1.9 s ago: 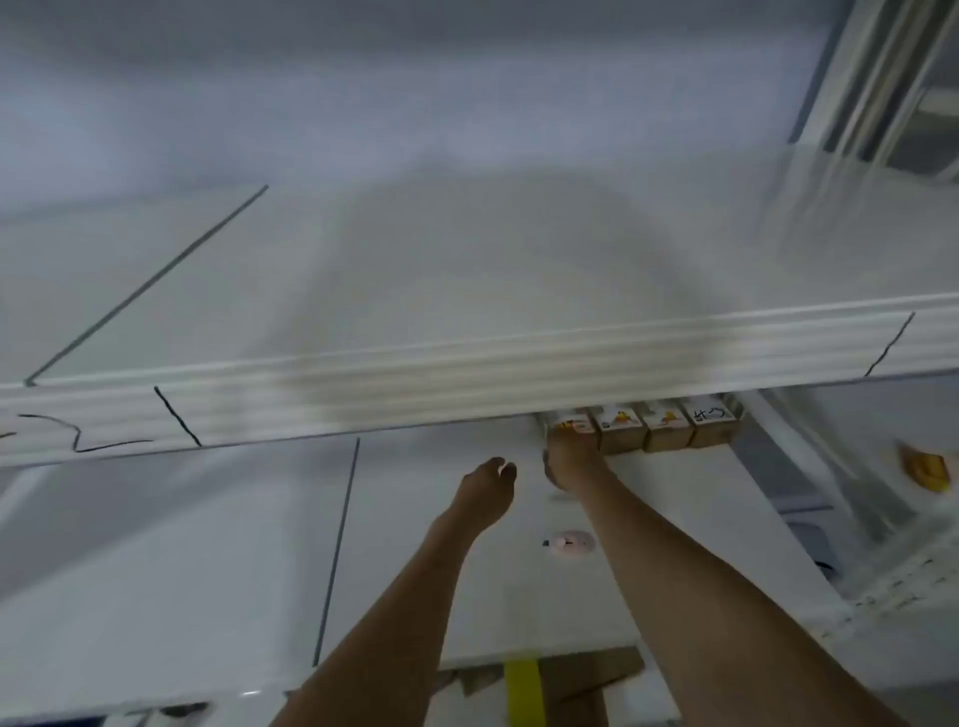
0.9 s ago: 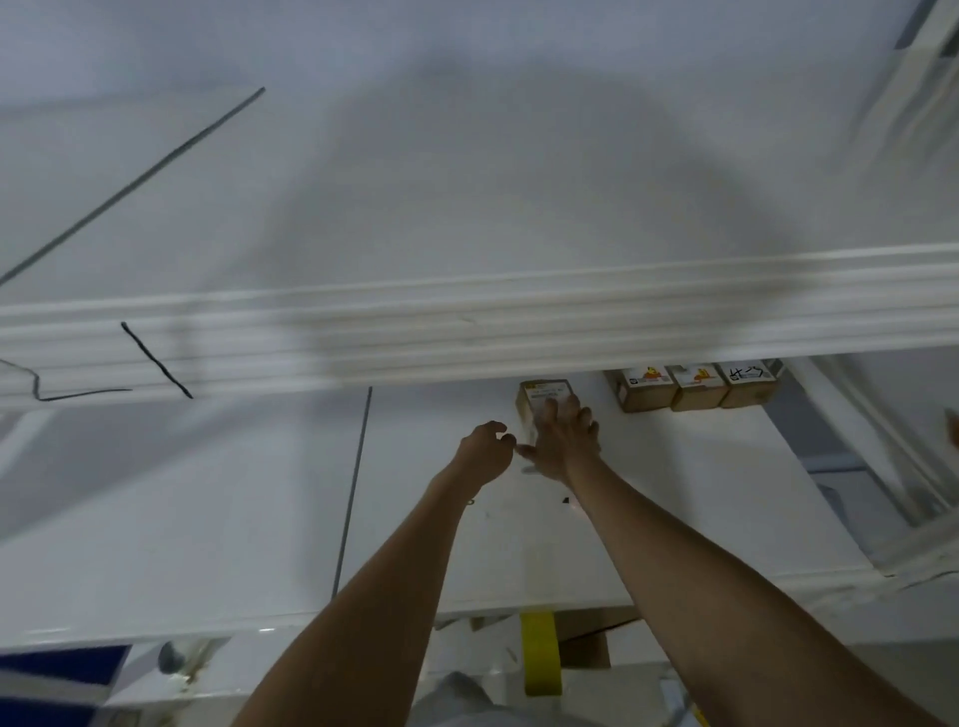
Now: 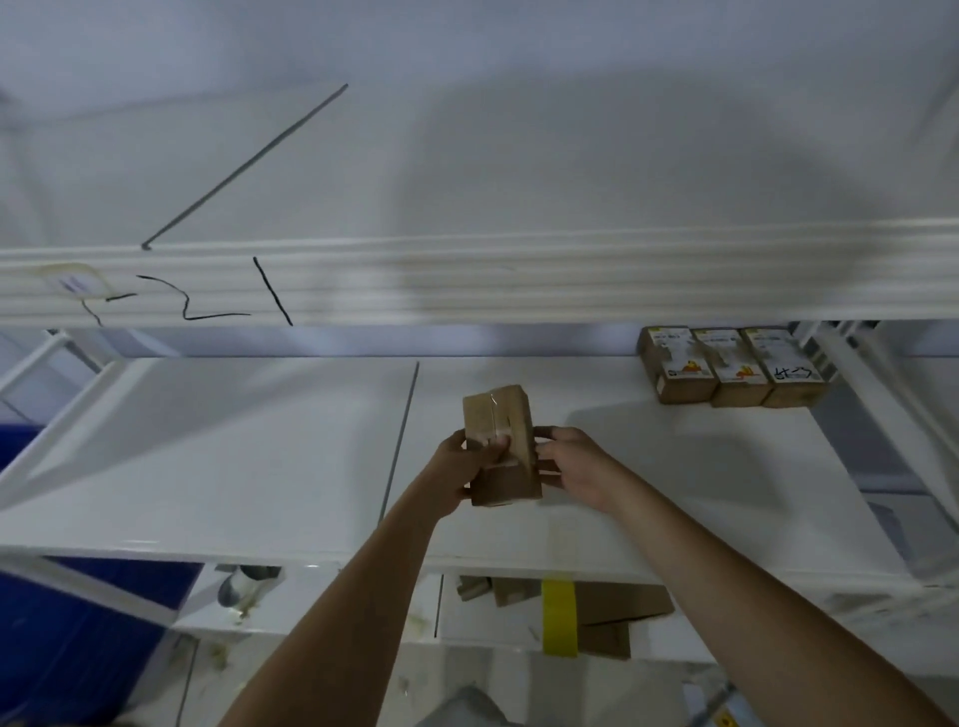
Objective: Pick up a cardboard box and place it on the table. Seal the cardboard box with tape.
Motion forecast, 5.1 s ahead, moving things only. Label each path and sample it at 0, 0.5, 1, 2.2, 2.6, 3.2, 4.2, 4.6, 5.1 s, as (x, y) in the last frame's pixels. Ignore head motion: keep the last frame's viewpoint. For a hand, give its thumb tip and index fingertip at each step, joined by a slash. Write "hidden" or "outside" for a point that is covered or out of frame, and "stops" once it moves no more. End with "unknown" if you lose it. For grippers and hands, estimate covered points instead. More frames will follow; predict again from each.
small cardboard box: (502, 445) (490, 489) (484, 490) stops
small pink box cutter: (610, 480) (610, 480) (610, 480) (612, 491) (608, 538) (615, 557) (591, 574) (572, 601) (560, 617)
yellow tape roll: (559, 618) (559, 618) (559, 618) (559, 618) (555, 631) (562, 644) (562, 677) (553, 686) (566, 689)
left hand: (511, 436)/(496, 435) (471, 486)/(471, 484) (470, 482)/(461, 480) (549, 614)/(543, 620) (571, 601)/(547, 590) (578, 605)/(571, 603) (576, 643)/(568, 648) (571, 638)/(557, 640) (571, 636)/(563, 641)
right hand: (528, 446)/(516, 438) (498, 480)/(505, 494) (509, 488)/(512, 497) (608, 502)/(622, 520) (605, 535)/(590, 533) (609, 549)/(597, 551) (585, 575)/(580, 591) (567, 604)/(562, 603) (562, 617)/(572, 641)

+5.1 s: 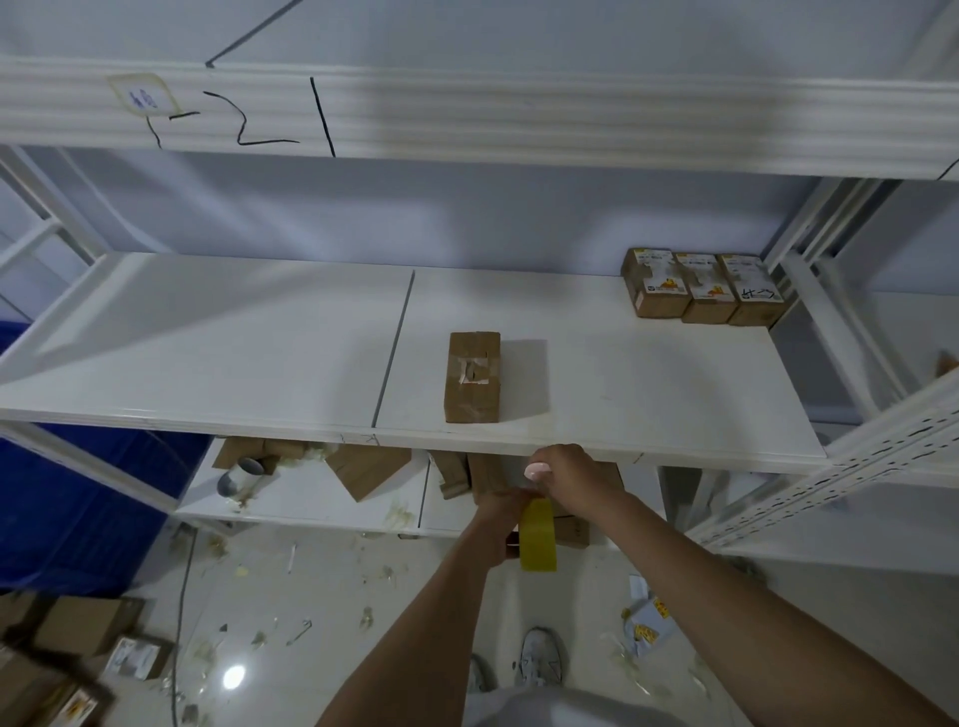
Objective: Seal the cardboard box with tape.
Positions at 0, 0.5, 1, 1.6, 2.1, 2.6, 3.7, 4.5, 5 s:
small pink box cutter: (536, 472) (577, 479) (613, 426) (621, 423) stops
yellow tape roll: (536, 535) (525, 569) (538, 530) (529, 506) (494, 504) (397, 489) (384, 473) (381, 465) (381, 465)
left hand: (544, 490)/(537, 497) (539, 528)/(535, 535) (555, 485)/(538, 484) (537, 455)/(530, 460) (505, 461)/(498, 466) (408, 456)/(407, 464) (396, 435)/(385, 451) (438, 407)/(432, 422) (514, 453)/(511, 467)
right hand: (538, 474)/(545, 487) (576, 485)/(572, 495) (608, 425)/(621, 428) (537, 459)/(535, 461) (496, 454)/(496, 457) (417, 431)/(413, 433) (401, 402)/(391, 397) (493, 421)/(489, 440) (562, 462)/(560, 466)

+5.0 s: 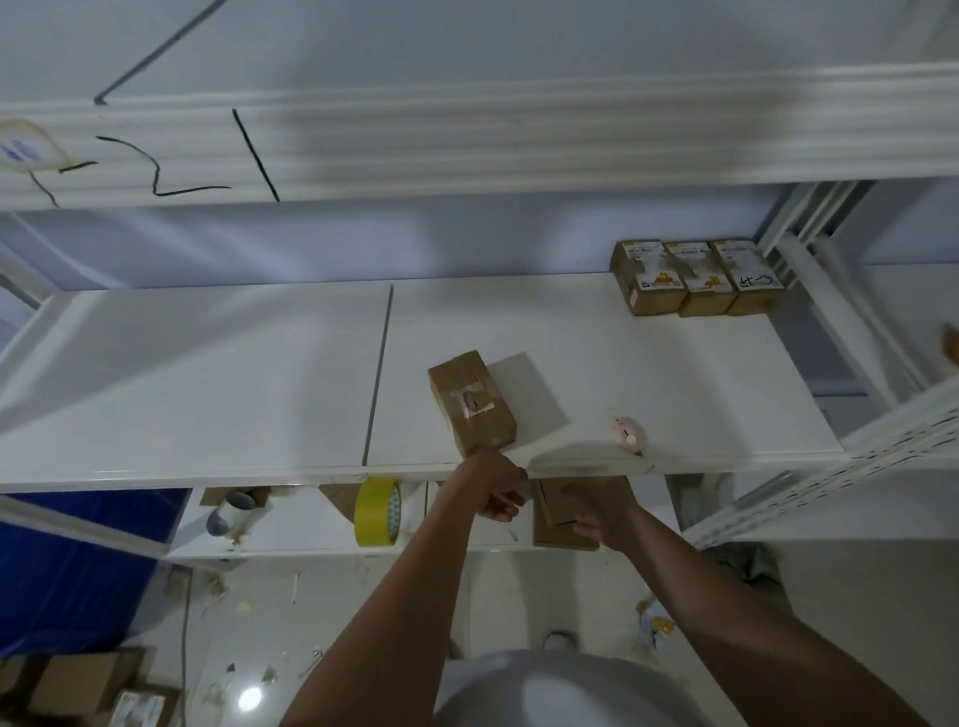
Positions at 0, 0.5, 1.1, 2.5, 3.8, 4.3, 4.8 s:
strip of clear tape: hidden hidden hidden (554, 393) (476, 401) (483, 384) (481, 376)
left hand: (519, 481)/(517, 495) (523, 506)/(528, 516) (510, 511)/(519, 519) (496, 350)/(544, 379) (442, 404)/(443, 406) (456, 377)/(458, 377) (463, 374)/(462, 372)
right hand: (571, 484)/(568, 486) (539, 485)/(536, 484) (541, 501)/(538, 503) (582, 366)/(575, 372) (506, 394)/(508, 402) (518, 363)/(523, 373) (521, 353)/(523, 369)

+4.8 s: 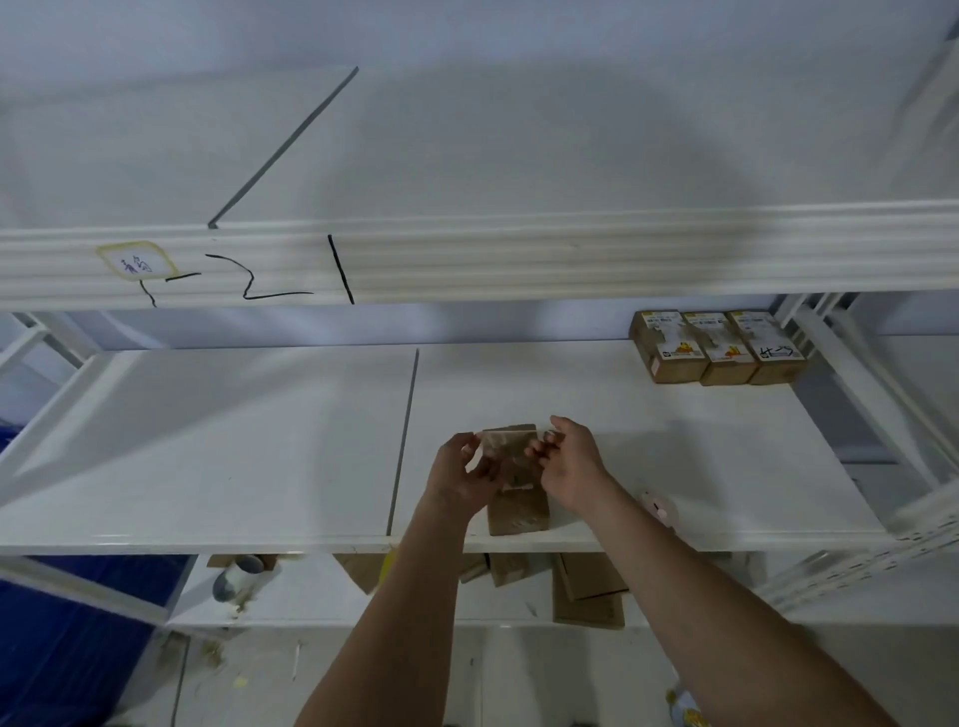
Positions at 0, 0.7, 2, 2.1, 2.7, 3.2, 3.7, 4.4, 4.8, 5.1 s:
strip of clear tape: (509, 447) (513, 441) (519, 458) stops
left hand: (492, 444)/(491, 443) (494, 457)/(503, 456) (486, 466)/(475, 468) (489, 464)/(474, 470) (483, 471)/(473, 475) (483, 476)/(470, 477) (483, 481)/(473, 481) (477, 474)/(473, 469) stops
right hand: (548, 423)/(551, 441) (541, 421)/(510, 439) (557, 456)/(565, 455) (557, 452)/(565, 449) (561, 458)/(564, 453) (557, 462)/(566, 457) (555, 467)/(565, 464) (558, 460)/(562, 455) stops

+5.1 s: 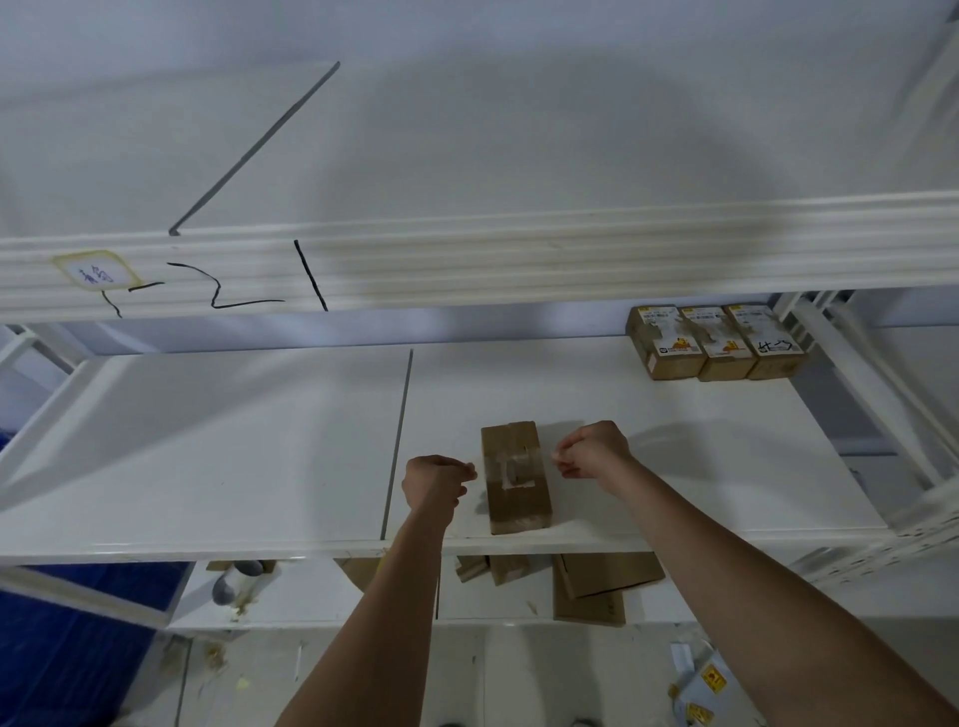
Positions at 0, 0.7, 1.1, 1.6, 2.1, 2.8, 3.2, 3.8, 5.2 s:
left hand: (475, 472)/(469, 470) (477, 475)/(470, 476) (481, 481)/(474, 479) (485, 486)/(476, 480) (486, 486)/(477, 487) (476, 453)/(475, 460) (493, 462)/(477, 442) (481, 470)/(489, 474) (486, 465)/(478, 467)
right hand: (554, 457)/(559, 456) (552, 464)/(557, 465) (557, 478)/(555, 463) (551, 481)/(556, 459) (547, 478)/(552, 461) (544, 448)/(547, 451) (527, 446)/(545, 437) (540, 463)/(539, 467) (539, 463)/(547, 463)

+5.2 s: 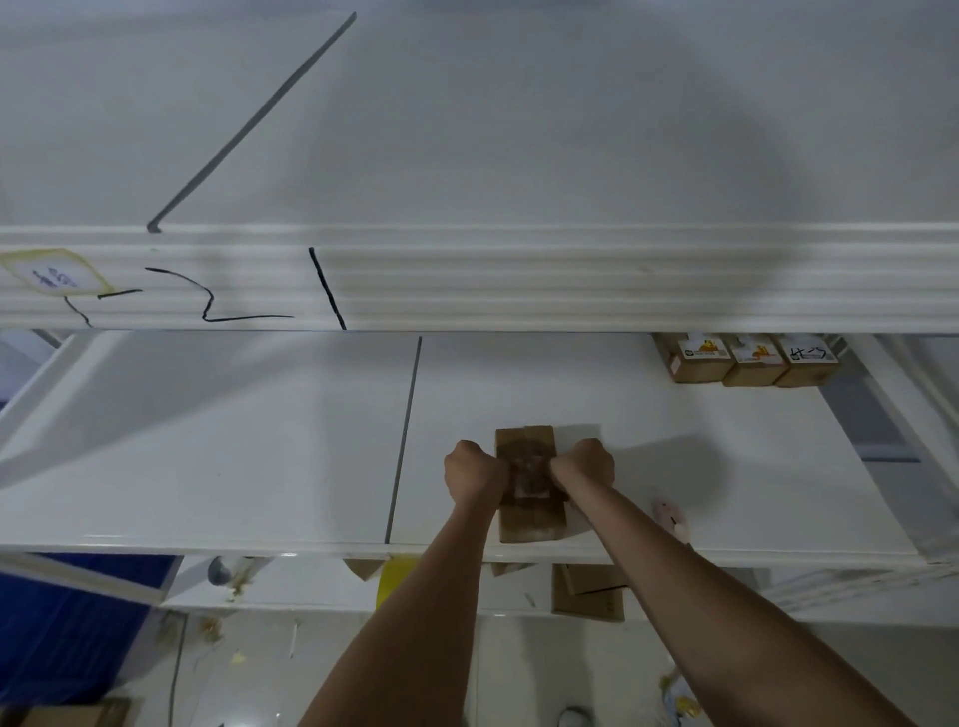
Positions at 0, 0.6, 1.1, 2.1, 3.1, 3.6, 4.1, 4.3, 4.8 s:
yellow tape roll: (394, 580) (394, 580) (394, 580) (394, 580) (394, 580) (394, 580) (394, 580) (394, 580) (392, 603)
left hand: (498, 469)/(490, 471) (508, 452)/(489, 464) (511, 484)/(496, 487) (522, 505)/(511, 503) (501, 500)/(509, 504) (498, 499)/(501, 507) (470, 478)/(469, 495) (408, 498)/(419, 528) (392, 576)/(385, 588)
right hand: (554, 469)/(563, 470) (533, 446)/(557, 452) (555, 478)/(557, 478) (536, 502)/(530, 481) (540, 481)/(554, 498) (562, 486)/(557, 490) (524, 467)/(548, 446) (462, 491)/(466, 492) (412, 567)/(416, 573)

